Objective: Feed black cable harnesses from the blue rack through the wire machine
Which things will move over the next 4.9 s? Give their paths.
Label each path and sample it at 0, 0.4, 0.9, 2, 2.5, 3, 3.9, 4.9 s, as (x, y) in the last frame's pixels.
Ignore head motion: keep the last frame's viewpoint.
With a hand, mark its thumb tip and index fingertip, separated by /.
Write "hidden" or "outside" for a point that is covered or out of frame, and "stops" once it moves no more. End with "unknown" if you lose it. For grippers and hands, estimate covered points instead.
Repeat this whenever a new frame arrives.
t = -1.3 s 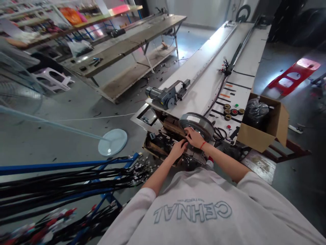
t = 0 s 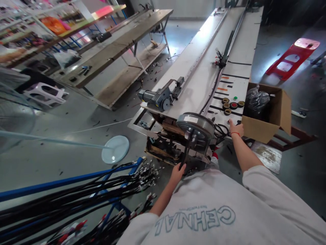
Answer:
black cable harness: (204, 109) (203, 106) (205, 103) (207, 103) (207, 99) (208, 97) (208, 97) (210, 94)
left hand: (187, 164)/(183, 169) (191, 150)/(189, 156) (190, 156)/(189, 161) (188, 151)/(189, 154) (190, 151)/(189, 157) (179, 167)/(180, 170) (189, 148)/(188, 151) (188, 148)/(189, 149)

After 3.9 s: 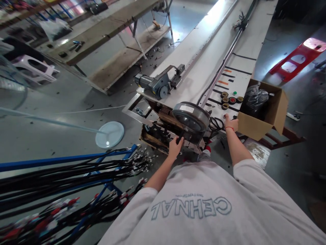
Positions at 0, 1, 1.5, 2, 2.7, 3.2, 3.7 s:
black cable harness: (208, 88) (210, 85) (212, 83) (215, 77) (209, 81) (208, 78) (203, 94)
black-handled scissors: (216, 123) (216, 123) (216, 123) (208, 127) (191, 136) (219, 121) (218, 121)
left hand: (183, 138)/(181, 141) (182, 138)/(183, 139) (180, 132)/(185, 137) (182, 124)/(182, 130) (176, 122)/(174, 122) (175, 120)/(172, 126) (177, 133)/(172, 144)
right hand: (226, 114)/(233, 120) (226, 114)/(233, 120) (208, 101)/(208, 99) (182, 99)/(185, 108) (188, 130)/(186, 149) (217, 122)/(221, 128) (180, 123)/(178, 132)

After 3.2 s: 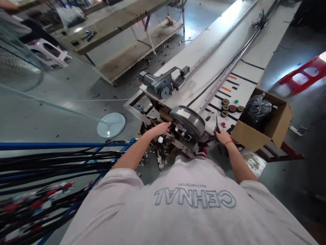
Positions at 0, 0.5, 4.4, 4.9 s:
black cable harness: (210, 85) (202, 101) hidden hidden
black-handled scissors: (216, 129) (209, 130) stops
dark gray sliding clamp carriage: (270, 12) (270, 12) hidden (208, 86)
left hand: (173, 123)/(169, 128) (172, 136)/(166, 146) (171, 135)/(174, 143) unknown
right hand: (214, 130)/(217, 136) (176, 127)/(174, 135) unknown

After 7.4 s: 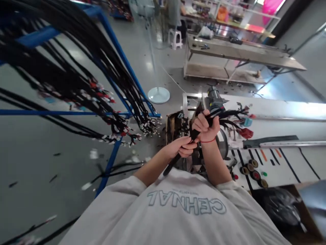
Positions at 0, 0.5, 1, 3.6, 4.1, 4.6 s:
black cable harness with red and blue connectors: (191, 138) (183, 142) (195, 144) (209, 140) (203, 143) (197, 147)
dark gray sliding clamp carriage: (267, 142) (267, 142) (267, 142) (262, 142) (236, 144) (248, 142)
left hand: (193, 140)/(194, 146) (173, 150)/(167, 156) (189, 146)/(189, 150) (206, 144)/(206, 145) unknown
right hand: (213, 112)/(202, 114) (203, 124)/(204, 128) (210, 139)/(209, 138) (256, 133)/(258, 139) (243, 139)/(243, 145) (256, 163)/(257, 161)

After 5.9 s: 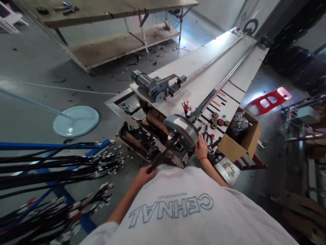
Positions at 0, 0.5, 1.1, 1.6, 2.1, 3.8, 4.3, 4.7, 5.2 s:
black cable harness with red and blue connectors: (162, 157) (172, 142) (169, 142) (168, 144) (166, 147) hidden (164, 148) (167, 145) (161, 153)
left hand: (159, 168)/(157, 171) (172, 145)/(170, 153) (169, 147)/(167, 152) (168, 148)/(166, 152) (166, 152)/(163, 153) unknown
right hand: (199, 143)/(198, 135) (214, 133)/(223, 136) stops

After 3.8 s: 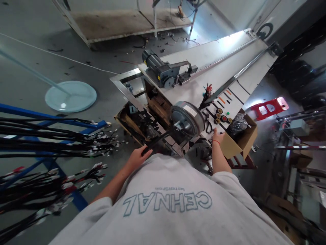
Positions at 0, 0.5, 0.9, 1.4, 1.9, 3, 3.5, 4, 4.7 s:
black cable harness with red and blue connectors: hidden (167, 135) (170, 132) (161, 140) (166, 138) (174, 129) (176, 126) (180, 127) (173, 115)
black-handled scissors: (208, 124) (208, 124) (208, 124) (208, 124) (208, 124) (208, 124) (208, 124) (209, 120) (205, 141)
right hand: (215, 128)/(223, 132) (216, 128)/(223, 132) (216, 128)/(223, 132) (215, 128)/(223, 132) (215, 129)/(223, 132) (215, 129)/(221, 132) (197, 100)/(197, 100) (200, 120)/(199, 121) (205, 144)/(190, 153)

